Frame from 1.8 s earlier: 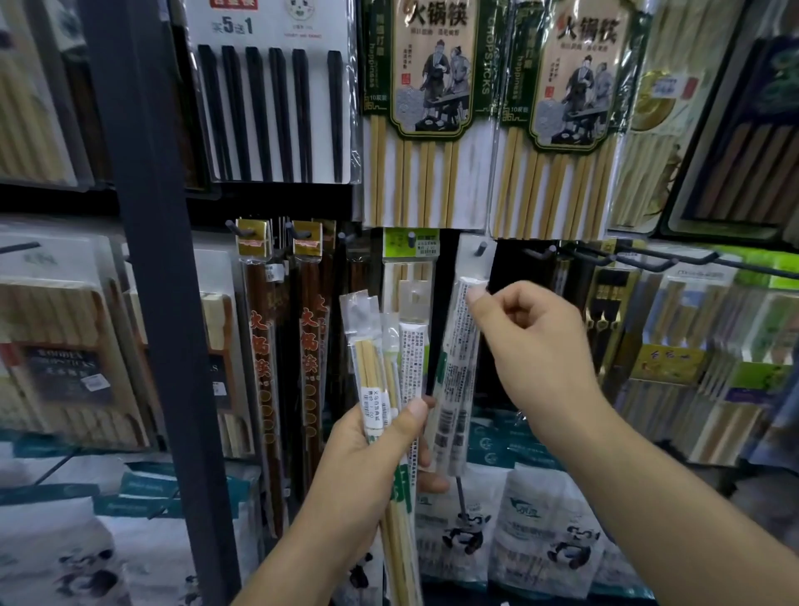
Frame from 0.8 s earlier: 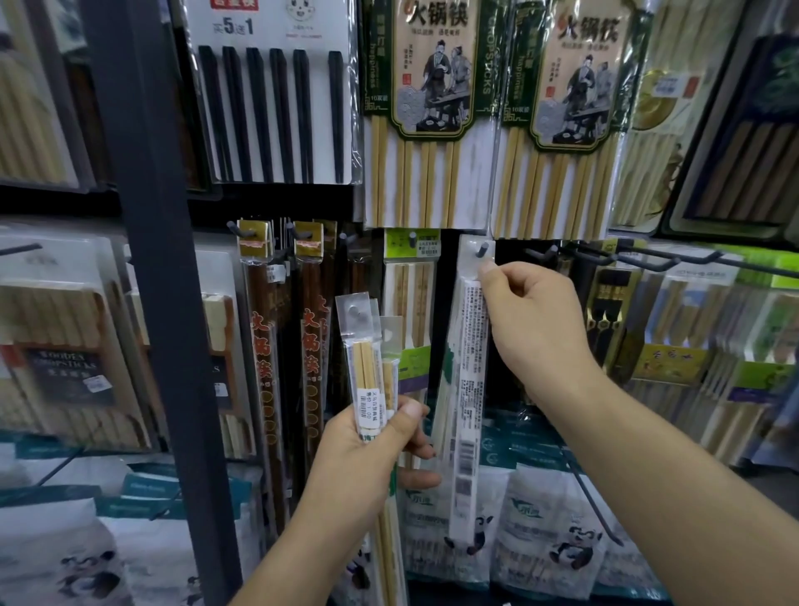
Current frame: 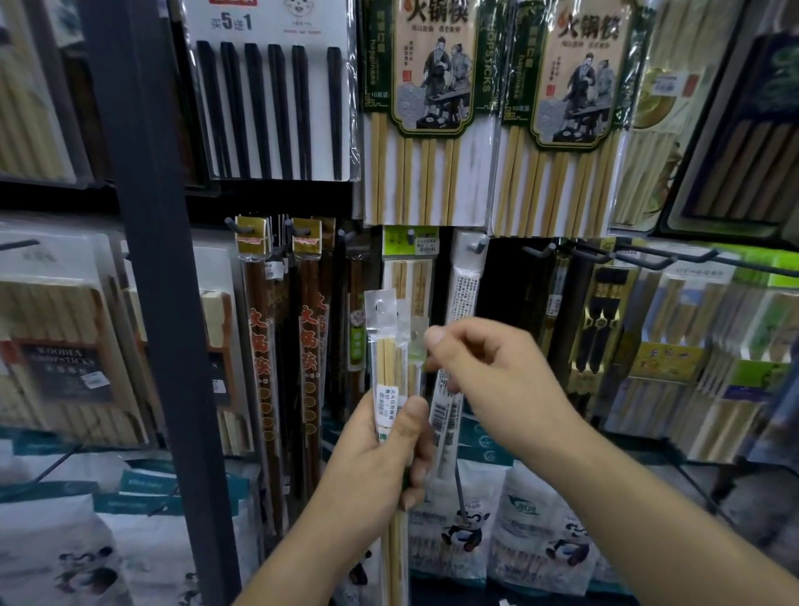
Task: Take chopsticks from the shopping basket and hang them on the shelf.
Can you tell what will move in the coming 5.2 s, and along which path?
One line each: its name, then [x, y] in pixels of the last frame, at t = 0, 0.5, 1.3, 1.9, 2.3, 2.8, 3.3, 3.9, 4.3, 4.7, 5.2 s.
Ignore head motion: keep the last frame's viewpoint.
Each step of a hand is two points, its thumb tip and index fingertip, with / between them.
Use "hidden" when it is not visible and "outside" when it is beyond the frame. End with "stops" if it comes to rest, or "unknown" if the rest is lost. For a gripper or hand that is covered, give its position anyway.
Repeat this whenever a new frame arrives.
clear chopstick pack: hidden [456, 391] [449, 350] hidden hidden hidden hidden hidden hidden hidden hidden
clear chopstick pack: hidden hidden [397, 437] [424, 419] [465, 396] [463, 357] hidden hidden hidden hidden hidden
clear chopstick pack: [391, 444] [381, 445] [390, 430] [396, 419] [397, 434] [401, 443] [458, 391] [454, 352] [455, 359] [455, 348] [443, 406]
left hand: [427, 397]/[427, 411] [408, 396]/[434, 407] [405, 396]/[423, 401] [404, 388]/[421, 389] [401, 389]/[415, 390] [408, 392]/[423, 386] [471, 329]/[486, 326] [471, 319]/[450, 308] [469, 279]/[450, 281] [472, 310]/[448, 305] outside
right hand: [426, 328]/[424, 356] [485, 265]/[472, 285] [477, 272]/[481, 309] [455, 294]/[449, 340] [478, 254]/[482, 304] [487, 284]/[492, 321] [493, 249]/[483, 287] [481, 301]/[482, 316] [480, 314]/[473, 284] [480, 333]/[476, 306] outside

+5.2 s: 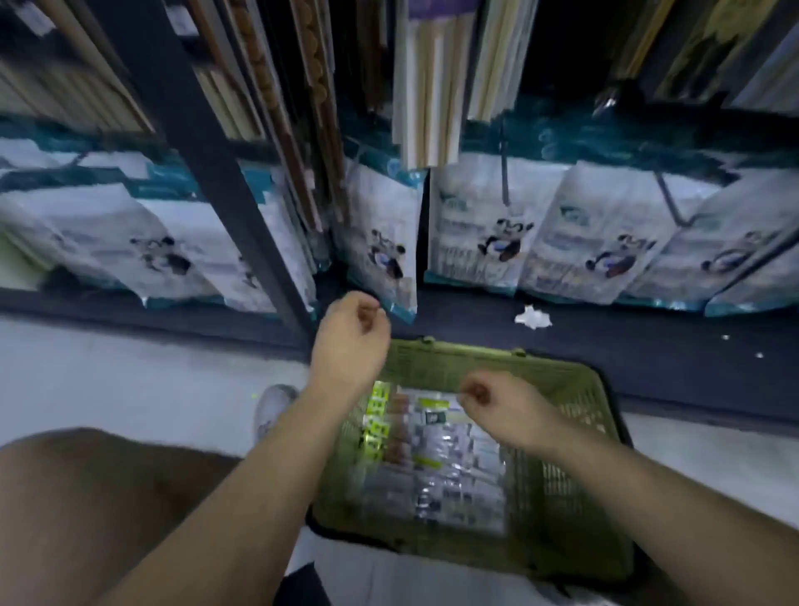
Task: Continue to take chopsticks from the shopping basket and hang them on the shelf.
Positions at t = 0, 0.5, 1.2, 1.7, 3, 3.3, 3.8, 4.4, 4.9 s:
clear chopstick pack: hidden hidden [419, 499] [396, 422] [328, 426] stops
left hand: [379, 315]/[380, 314] [344, 418]/[331, 421] [343, 421]/[331, 425] [380, 405]/[366, 417] [353, 401]/[343, 411] stops
right hand: [461, 395]/[461, 402] [428, 502]/[429, 484] [434, 507]/[427, 494] [405, 422]/[398, 419] [437, 484]/[436, 483] [425, 477]/[427, 477] [426, 510]/[420, 491] [424, 520]/[421, 503] [412, 521]/[424, 513]

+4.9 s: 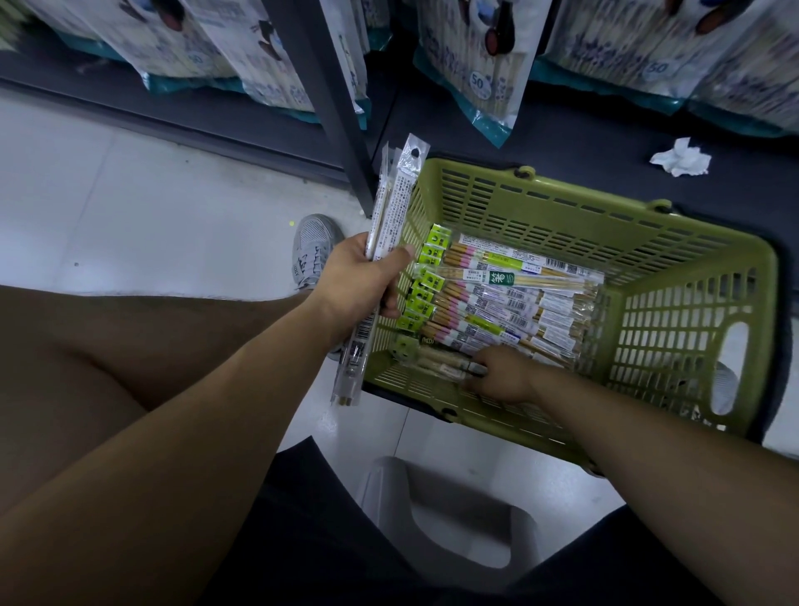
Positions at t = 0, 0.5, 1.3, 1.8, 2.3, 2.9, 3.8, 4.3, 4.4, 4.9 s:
clear chopstick pack: hidden hidden hidden [501, 254] [573, 198] hidden hidden hidden hidden hidden
clear chopstick pack: [377, 271] [377, 271] [378, 272] [392, 278] [505, 195] hidden hidden hidden hidden hidden
left hand: [409, 247]/[396, 261] [409, 248]/[394, 260] [411, 252]/[394, 260] [444, 229]/[423, 249] [561, 59]/[569, 75] unknown
right hand: [457, 380]/[470, 373] [465, 363]/[464, 346] [493, 291]/[498, 267] [471, 246]/[475, 244] [564, 131]/[571, 101] unknown

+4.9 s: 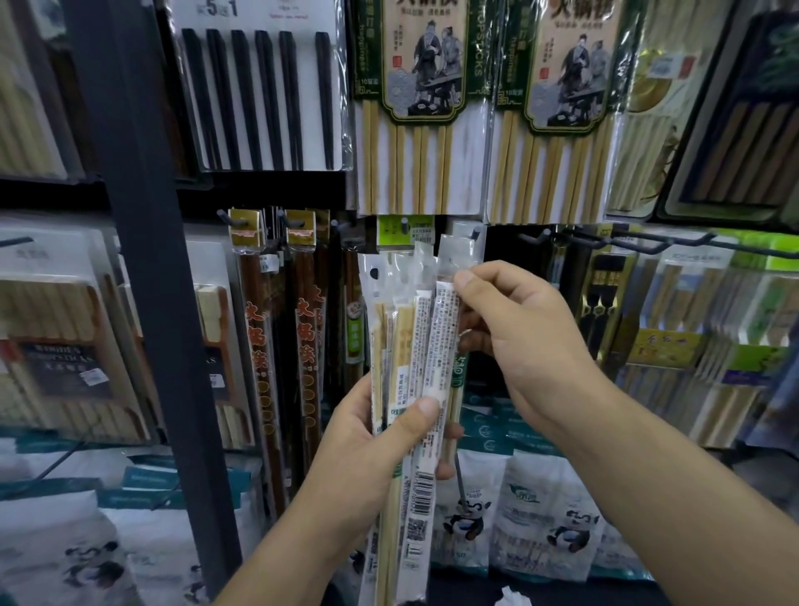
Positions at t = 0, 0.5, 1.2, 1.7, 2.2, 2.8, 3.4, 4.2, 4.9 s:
clear chopstick pack: [432, 419] [451, 382] [464, 369] hidden hidden hidden hidden hidden hidden
clear chopstick pack: hidden hidden [426, 425] [445, 394] [453, 387] [453, 386] hidden hidden hidden
clear chopstick pack: hidden hidden [404, 413] [389, 426] [389, 428] [406, 431] [440, 386] [461, 359] [456, 371]
clear chopstick pack: hidden hidden hidden hidden hidden hidden [385, 429] [386, 438] [425, 409]
clear chopstick pack: [392, 425] [380, 420] [386, 426] [372, 420] [372, 421] [383, 424] [370, 423] [371, 425] [388, 422]
left hand: [440, 402]/[431, 371] [413, 388]/[407, 367] [455, 414]/[438, 377] [407, 379]/[412, 373] [415, 395]/[417, 392] [421, 387]/[423, 398] [396, 379]/[412, 412] [398, 379]/[410, 400] [404, 376]/[420, 373]
right hand: [456, 276]/[444, 296] [476, 239]/[465, 268] [433, 285]/[436, 307] [476, 248]/[462, 268] [478, 249]/[470, 275] [420, 302]/[425, 319] [476, 254]/[469, 274] [483, 260]/[481, 293] [467, 273]/[446, 300]

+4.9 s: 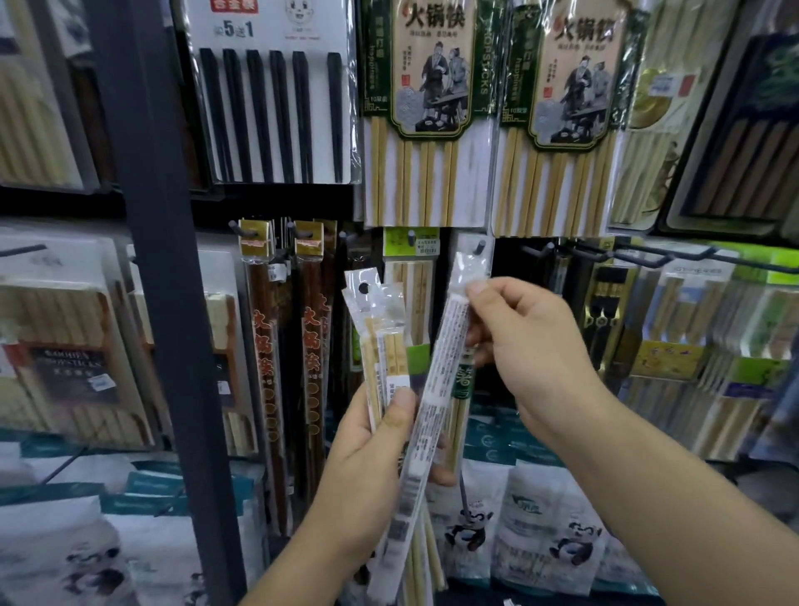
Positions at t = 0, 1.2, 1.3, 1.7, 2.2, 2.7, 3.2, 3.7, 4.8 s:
clear chopstick pack: [431, 419] [457, 398] [457, 398] hidden hidden hidden hidden hidden hidden
clear chopstick pack: hidden [416, 454] [414, 453] [457, 404] [462, 397] [471, 368] [465, 368] hidden hidden
clear chopstick pack: hidden [377, 404] [375, 404] [371, 433] [374, 434] [392, 436] [412, 438] [455, 398] [479, 375]
clear chopstick pack: [393, 431] [397, 423] [395, 422] [390, 437] [389, 440] [394, 437] [400, 425] [390, 423] [456, 413]
left hand: [410, 385]/[425, 382] [445, 401]/[439, 400] [443, 400]/[436, 406] [400, 389]/[414, 432] [408, 393]/[418, 421] [396, 399]/[417, 418] [425, 393]/[442, 382] [401, 389]/[424, 410] [461, 382]/[485, 383]
right hand: [472, 284]/[451, 311] [432, 326]/[425, 346] [436, 323]/[428, 346] [489, 258]/[480, 280] [489, 256]/[481, 285] [483, 291]/[479, 327] [434, 319]/[422, 345] [490, 257]/[484, 294] [489, 282]/[475, 319]

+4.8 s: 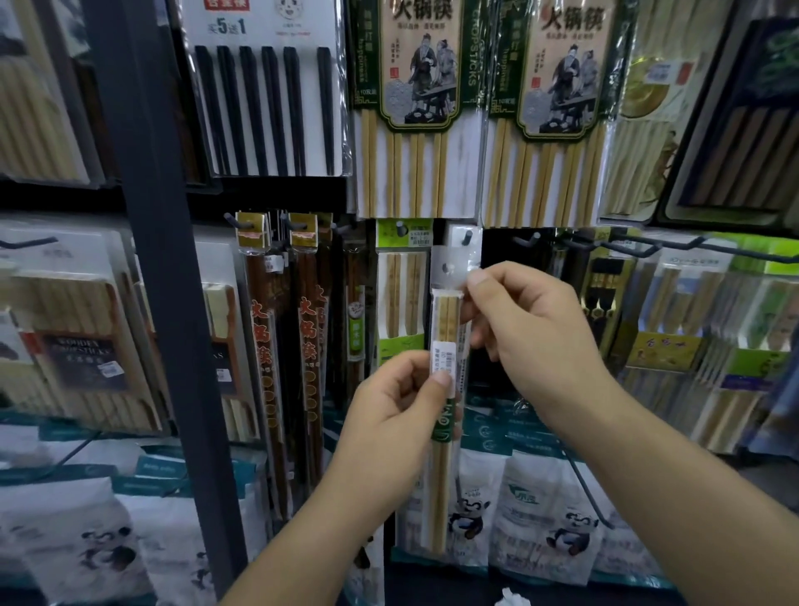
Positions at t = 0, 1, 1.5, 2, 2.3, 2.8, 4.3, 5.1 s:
clear chopstick pack: [443, 400] [466, 356] [456, 356] [449, 343] [456, 346] [445, 344] hidden hidden
left hand: [447, 369]/[468, 370] [442, 322]/[438, 316] [451, 299]/[430, 283] [451, 261]/[449, 249] [455, 273]/[447, 259] [394, 515]/[401, 503] outside outside
right hand: [473, 271]/[459, 307] [477, 296]/[476, 289] [490, 309]/[486, 278] [467, 267]/[467, 243] [467, 277]/[467, 251] [475, 485]/[467, 478] outside outside

